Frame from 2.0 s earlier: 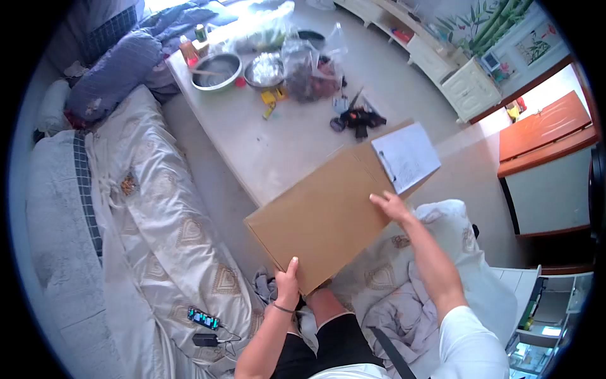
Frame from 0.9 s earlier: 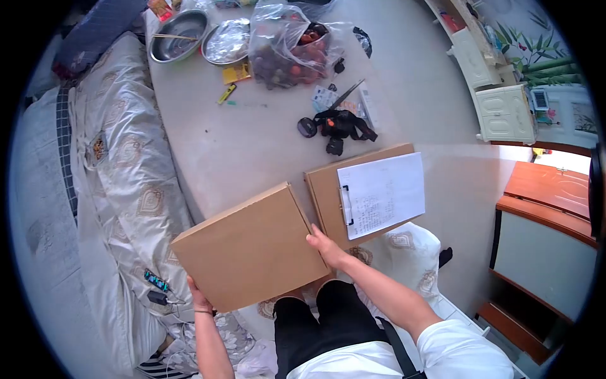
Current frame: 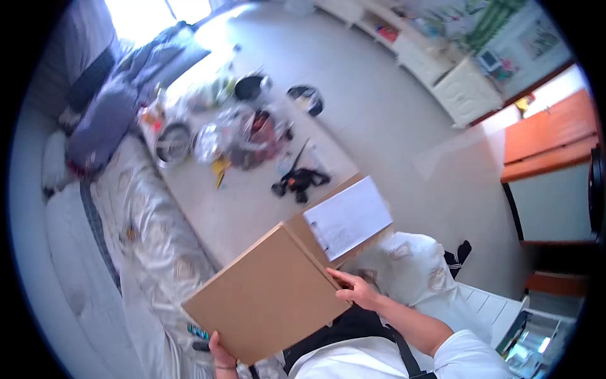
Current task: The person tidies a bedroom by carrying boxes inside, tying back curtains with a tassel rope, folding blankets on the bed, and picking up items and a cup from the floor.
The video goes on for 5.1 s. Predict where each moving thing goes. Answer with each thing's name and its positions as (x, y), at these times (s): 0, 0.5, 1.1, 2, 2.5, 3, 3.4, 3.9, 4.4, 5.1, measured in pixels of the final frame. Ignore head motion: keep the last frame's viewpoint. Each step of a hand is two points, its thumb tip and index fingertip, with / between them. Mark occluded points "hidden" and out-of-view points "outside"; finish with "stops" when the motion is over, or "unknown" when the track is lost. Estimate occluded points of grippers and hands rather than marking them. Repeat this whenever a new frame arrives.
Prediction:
plain flat cardboard box: (267, 294) (460, 155) (539, 106) (551, 115) (547, 95) (538, 72) (539, 80) (536, 95) (524, 114) (531, 107)
left hand: (213, 334)/(222, 322) (404, 232)/(405, 230) (522, 102)/(518, 107) (537, 104)/(536, 107) (534, 88)/(532, 89) (526, 65)/(524, 66) (532, 73)/(531, 74) (532, 93)/(530, 93) (522, 113)/(521, 114) (527, 97)/(526, 97)
right hand: (333, 294)/(327, 271) (492, 161)/(477, 153) (539, 147)/(529, 136) (554, 132)/(551, 132) (549, 106)/(546, 106) (537, 81)/(535, 82) (539, 89)/(537, 91) (534, 100)/(533, 102) (521, 118)/(519, 119) (520, 84)/(516, 82)

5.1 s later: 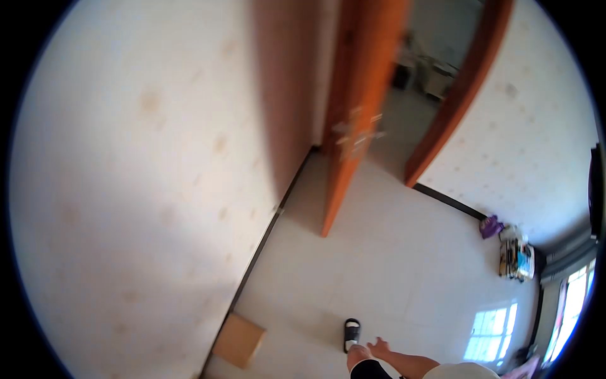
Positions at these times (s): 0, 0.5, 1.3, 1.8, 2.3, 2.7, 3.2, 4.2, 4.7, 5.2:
flat cardboard box: hidden (439, 65) (439, 65) (439, 65) (439, 65) (439, 65) (440, 59) (437, 59) (439, 54) (451, 56)
clipboard with white paper: hidden (440, 64) (440, 64) (440, 64) (440, 64) (440, 64) (441, 58) (438, 57) (440, 52) (452, 54)
left hand: (267, 371)/(268, 370) (374, 221)/(371, 225) (376, 78)/(373, 82) (388, 57)/(387, 59) (419, 52)/(418, 54) (433, 61)/(430, 62) (437, 56)/(436, 57) (436, 54)/(435, 57) (437, 48)/(438, 51) unknown
right hand: (365, 344)/(378, 337) (433, 215)/(433, 219) (411, 86)/(412, 92) (430, 70)/(430, 73) (442, 65)/(442, 68) (444, 68)/(449, 70) (446, 59)/(448, 63) (443, 59)/(441, 62) (447, 58)/(444, 59) (455, 57)/(454, 60)

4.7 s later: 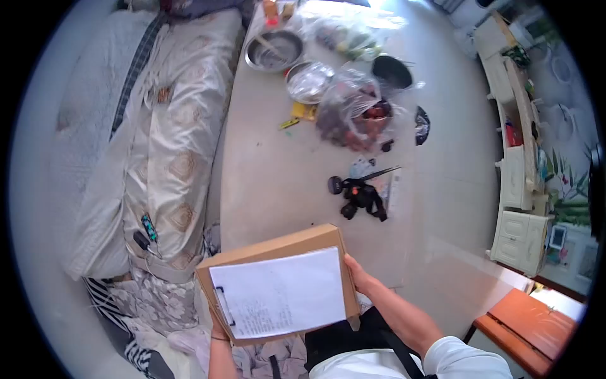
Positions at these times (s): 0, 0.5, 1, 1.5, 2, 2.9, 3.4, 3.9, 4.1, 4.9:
flat cardboard box: (277, 284) (507, 288) (545, 305) (540, 324) (554, 305) (566, 284) (549, 294) (535, 293) (534, 294) (555, 283)
clipboard with white paper: (277, 293) (538, 300) (556, 313) (549, 329) (561, 309) (571, 288) (554, 298) (542, 297) (542, 297) hidden
right hand: (347, 250)/(328, 255) (526, 278)/(512, 273) (542, 325)/(539, 317) (533, 341)/(532, 335) (552, 316)/(551, 312) (562, 295)/(561, 292) (543, 301)/(542, 298) (530, 298)/(529, 296) (529, 300)/(528, 297) (555, 281)/(555, 282)

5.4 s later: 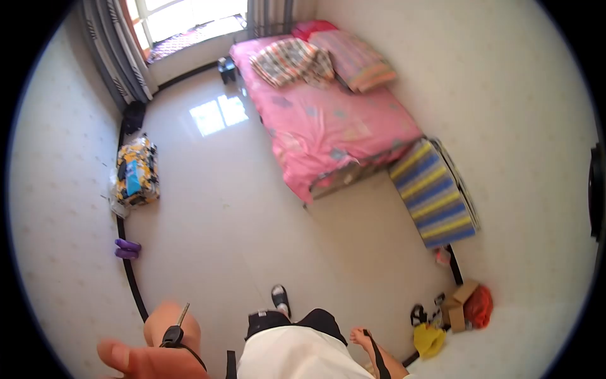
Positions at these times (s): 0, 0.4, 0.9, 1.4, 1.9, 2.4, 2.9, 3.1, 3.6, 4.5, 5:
gold tassel rope: hidden hidden (156, 56) (156, 56) (156, 56) (157, 55) (158, 20) (159, 14) (157, 16) (159, 14) (160, 11)
right hand: (353, 330)/(351, 331) (311, 215)/(313, 219) (245, 86)/(246, 89) (225, 64)/(227, 67) (208, 33)/(208, 34) (194, 36)/(195, 38) (169, 24)/(169, 25) (158, 14)/(157, 14) (157, 14)/(156, 16) (158, 8)/(157, 11) (163, 7)/(161, 8)

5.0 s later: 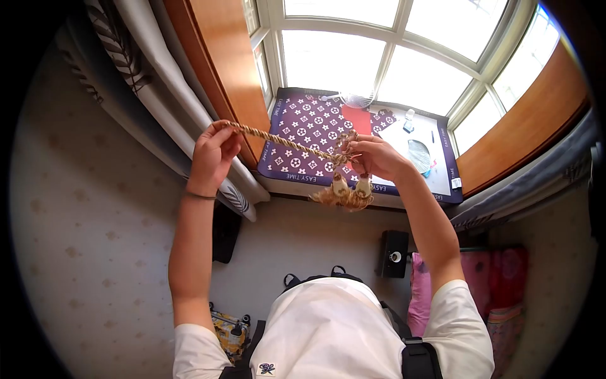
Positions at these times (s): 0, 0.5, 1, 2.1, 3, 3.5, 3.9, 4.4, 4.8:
gold tassel rope: (336, 163) (329, 173) (318, 174) (245, 181) (191, 139) (177, 128) (182, 121) (189, 113) (153, 143)
grey and cream leaf-patterned curtain: (151, 95) (151, 95) (151, 95) (151, 95) (138, 60) (141, 80) (143, 79) (130, 84) (111, 85)
left hand: (229, 126)/(230, 124) (305, 172)/(319, 171) (274, 165)/(272, 152) (174, 194)/(196, 161) (128, 105)/(135, 105) (134, 117)/(143, 113) (128, 120)/(138, 115) (108, 139)/(118, 132) (120, 165)/(119, 162)
right hand: (352, 143)/(344, 148) (337, 151)/(326, 154) (363, 157)/(351, 160) (291, 163)/(285, 131) (167, 108)/(174, 94) (159, 117)/(161, 112) (148, 116)/(150, 109) (199, 107)/(199, 112) (141, 154)/(149, 146)

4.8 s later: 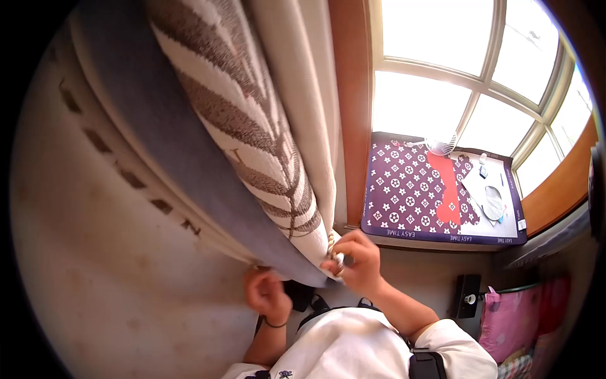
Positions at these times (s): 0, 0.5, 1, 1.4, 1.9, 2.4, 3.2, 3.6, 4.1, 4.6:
gold tassel rope: (332, 246) (308, 224) (316, 225) (307, 246) (286, 231) (284, 223) (285, 202) (279, 213) (299, 197) (288, 188)
grey and cream leaf-patterned curtain: (241, 142) (239, 145) (240, 146) (250, 163) (232, 155) (240, 143) (214, 127) (207, 126) (250, 125) (250, 125)
left hand: (274, 278)/(266, 272) (274, 264)/(270, 259) (264, 267)/(260, 263) (267, 290)/(261, 277) (261, 263)/(250, 245) (270, 243)/(250, 212) (272, 226)/(266, 204) (274, 230)/(261, 214) (294, 262)/(287, 244) (340, 276)/(339, 266)
right hand: (321, 267)/(331, 254) (304, 277)/(295, 266) (332, 232)/(330, 237) (311, 240)/(305, 240) (288, 229)/(280, 225) (286, 224)/(280, 219) (280, 223)/(285, 225) (283, 216)/(286, 215) (301, 209)/(311, 194) (397, 305)/(404, 306)

